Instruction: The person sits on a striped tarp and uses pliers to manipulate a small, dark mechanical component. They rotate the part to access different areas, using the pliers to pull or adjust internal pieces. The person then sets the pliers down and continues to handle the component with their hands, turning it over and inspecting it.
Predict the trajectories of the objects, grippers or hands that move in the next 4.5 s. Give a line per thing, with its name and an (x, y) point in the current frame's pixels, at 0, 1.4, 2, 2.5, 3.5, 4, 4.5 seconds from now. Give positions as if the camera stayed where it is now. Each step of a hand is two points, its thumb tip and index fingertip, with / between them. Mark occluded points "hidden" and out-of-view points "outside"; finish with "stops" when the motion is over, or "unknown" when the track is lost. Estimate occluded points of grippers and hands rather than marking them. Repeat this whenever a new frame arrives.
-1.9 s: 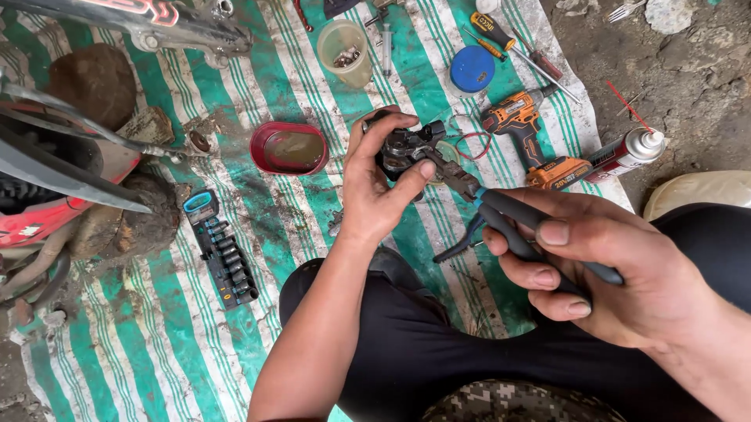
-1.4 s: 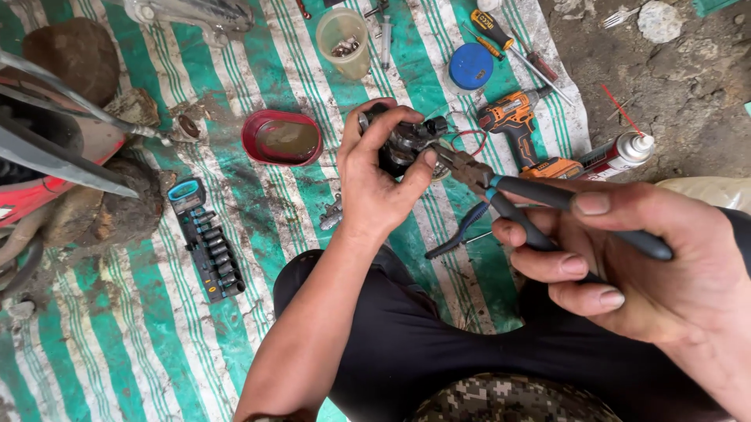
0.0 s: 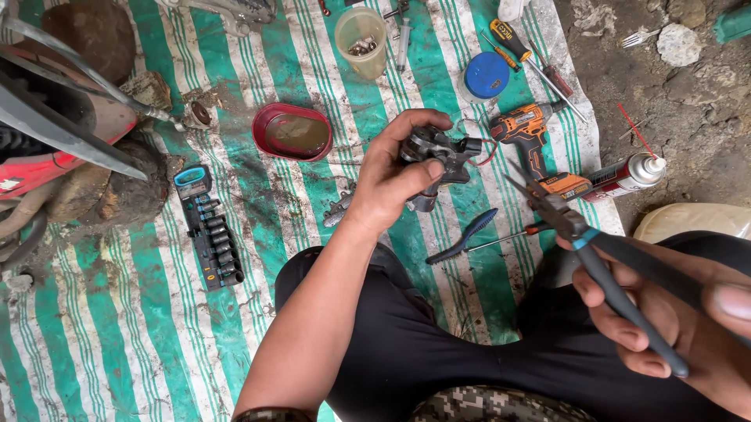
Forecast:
long-nose pliers with gray and teal handles: (583, 237) (541, 238) (515, 221) (515, 219) (583, 225) (549, 231) (531, 204)
left hand: (435, 173)/(446, 124) (448, 180)/(440, 137) (453, 184)/(445, 141) (459, 188)/(449, 143) (451, 174)/(442, 134) (448, 175)/(445, 133) (451, 170)/(444, 131)
right hand: (699, 288)/(568, 236) (574, 242)/(533, 267) (660, 340)/(524, 263) (665, 333)/(533, 266) (620, 234)/(606, 268) (591, 241)/(554, 274) (562, 213)/(535, 256)

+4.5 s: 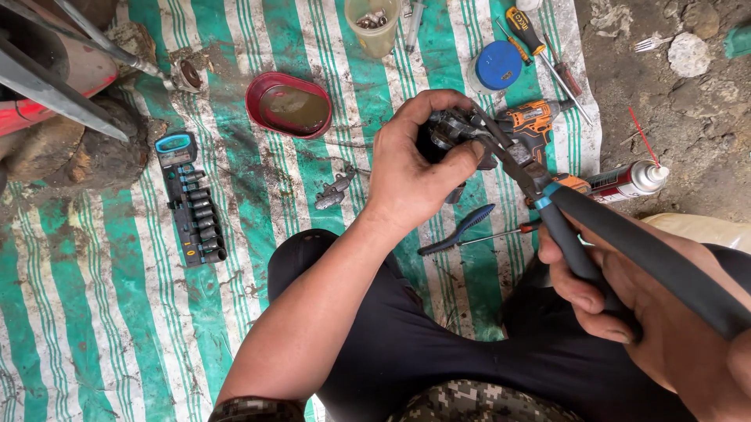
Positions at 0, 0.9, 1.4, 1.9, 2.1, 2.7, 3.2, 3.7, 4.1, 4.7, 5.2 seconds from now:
black metal brake caliper: (452, 136) (443, 130) (442, 124) (442, 118) (441, 118) (444, 120) (444, 119) (435, 116) (434, 120) (443, 123) (444, 121)
long-nose pliers with gray and teal handles: (548, 197) (544, 205) (540, 193) (524, 184) (531, 197) (525, 197) (528, 197) (548, 228) (565, 219) stops
left hand: (470, 154)/(466, 111) (445, 145)/(449, 98) (453, 138)/(450, 92) (453, 132)/(445, 91) (449, 131)/(446, 87) (452, 133)/(446, 84) (452, 135)/(449, 84) (435, 129)/(433, 81) (432, 132)/(432, 83) (449, 136)/(443, 85) (434, 126)/(438, 76)
right hand: (581, 209)/(546, 251) (571, 209)/(532, 257) (556, 204)/(529, 223) (541, 194)/(514, 219) (549, 207)/(518, 232) (546, 213)/(506, 245) (546, 215)/(511, 232) (576, 253)/(536, 278) (588, 228)/(551, 269) (576, 225)/(549, 267) (584, 228)/(546, 271)

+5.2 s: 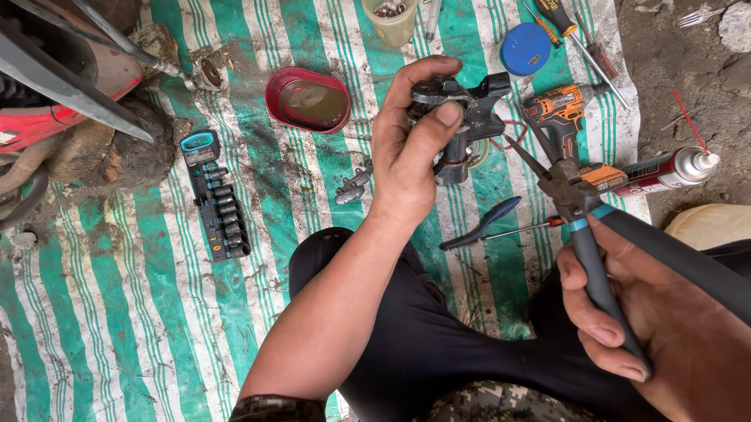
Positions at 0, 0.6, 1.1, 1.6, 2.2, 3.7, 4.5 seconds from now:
black metal brake caliper: (460, 115) (464, 118) (471, 122) (482, 122) (482, 118) (467, 122) (466, 125)
long-nose pliers with gray and teal handles: (589, 217) (577, 208) (579, 194) (580, 187) (590, 208) (579, 196) (578, 204)
left hand: (449, 121)/(454, 67) (441, 126)/(468, 68) (452, 137)/(473, 65) (478, 153)/(490, 79) (467, 141)/(483, 71) (483, 144)/(480, 88) (472, 136)/(483, 89)
right hand: (614, 226)/(572, 271) (591, 210)/(559, 277) (595, 196)/(560, 252) (609, 195)/(568, 231) (624, 218)/(586, 276) (607, 210)/(562, 248) (607, 210)/(567, 267)

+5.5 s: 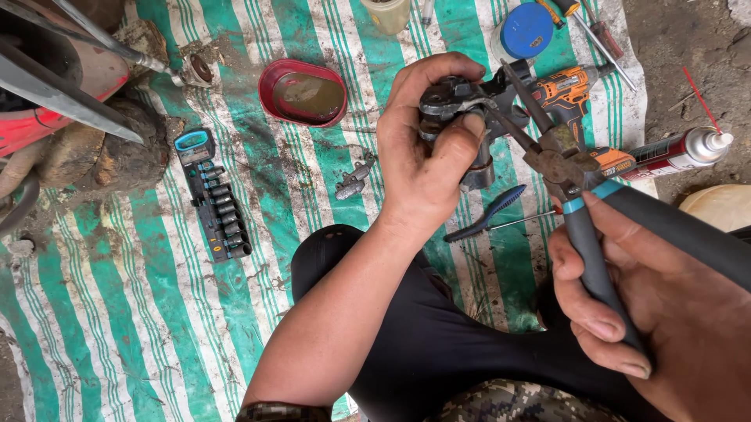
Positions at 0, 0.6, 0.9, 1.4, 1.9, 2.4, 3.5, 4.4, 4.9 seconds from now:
black metal brake caliper: (458, 115) (459, 110) (454, 107) (445, 107) (446, 103) (450, 109) (451, 97) (466, 105) (454, 109)
long-nose pliers with gray and teal handles: (589, 197) (578, 199) (564, 198) (553, 205) (549, 194) (549, 189) (604, 192) (588, 190) (555, 195)
left hand: (469, 135)/(475, 75) (471, 138)/(469, 76) (476, 133)/(460, 65) (455, 129)/(447, 66) (460, 132)/(453, 65) (466, 132)/(459, 69) (439, 119)/(441, 51) (448, 142)/(464, 51) (466, 141)/(459, 63)
right hand: (607, 200)/(571, 269) (606, 210)/(560, 259) (589, 206)/(551, 264) (580, 214)/(548, 276) (573, 208)/(544, 261) (576, 205)/(540, 250) (625, 201)/(587, 260) (609, 197)/(582, 258) (585, 206)/(553, 266)

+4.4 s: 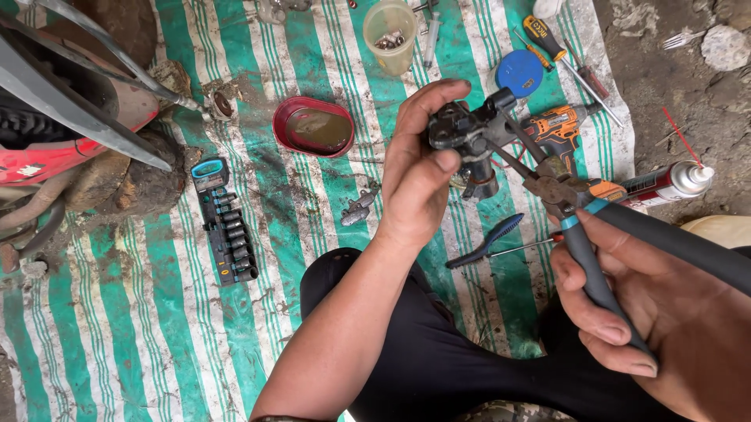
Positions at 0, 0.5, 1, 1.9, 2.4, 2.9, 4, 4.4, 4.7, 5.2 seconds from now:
black metal brake caliper: (469, 136) (458, 139) (464, 141) (464, 136) (456, 135) (447, 130) (453, 140) (452, 142) (452, 140) (514, 173)
long-nose pliers with gray and teal handles: (582, 213) (551, 218) (551, 223) (557, 209) (549, 195) (561, 221) (563, 224) (571, 217) (598, 203) (603, 91)
left hand: (453, 168)/(467, 90) (469, 167)/(463, 100) (473, 169)/(469, 102) (481, 163)/(467, 102) (473, 154)/(461, 102) (446, 151)/(442, 94) (436, 160)/(454, 105) (436, 160)/(454, 103) (431, 151)/(453, 94) (480, 140)/(503, 116)
right hand: (601, 220)/(577, 277) (579, 228)/(551, 284) (588, 237)/(550, 288) (585, 223)/(551, 276) (580, 216)/(547, 246) (591, 233)/(568, 291) (587, 227)/(564, 292) (594, 218)/(573, 285) (622, 205)/(600, 276) (584, 197)/(579, 120)

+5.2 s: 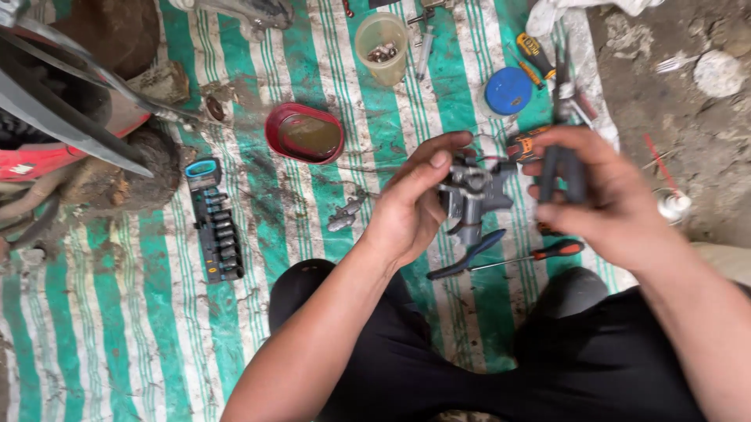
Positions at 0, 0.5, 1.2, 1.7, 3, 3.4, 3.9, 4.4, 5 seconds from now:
black metal brake caliper: (474, 192) (509, 189) (506, 209) (507, 217) (519, 222) (519, 228) (511, 224) (505, 217) (515, 215)
long-nose pliers with gray and teal handles: (564, 117) (528, 128) (533, 144) (534, 150) (535, 156) (535, 157) (538, 162) (537, 156) (525, 154)
left hand: (441, 159)/(467, 137) (472, 125)/(505, 129) (474, 165)/(519, 147) (486, 187)/(524, 161) (499, 193)/(525, 165) (504, 202)/(524, 165) (480, 195)/(527, 158) (465, 167)/(521, 162) (492, 169)/(512, 166)
right hand: (545, 219)/(542, 144) (498, 225)/(514, 153) (489, 252)/(520, 168) (488, 256)/(519, 177) (496, 258)/(517, 176) (503, 259)/(524, 176) (490, 258)/(515, 176) (493, 259)/(516, 177) (500, 258)/(511, 178)

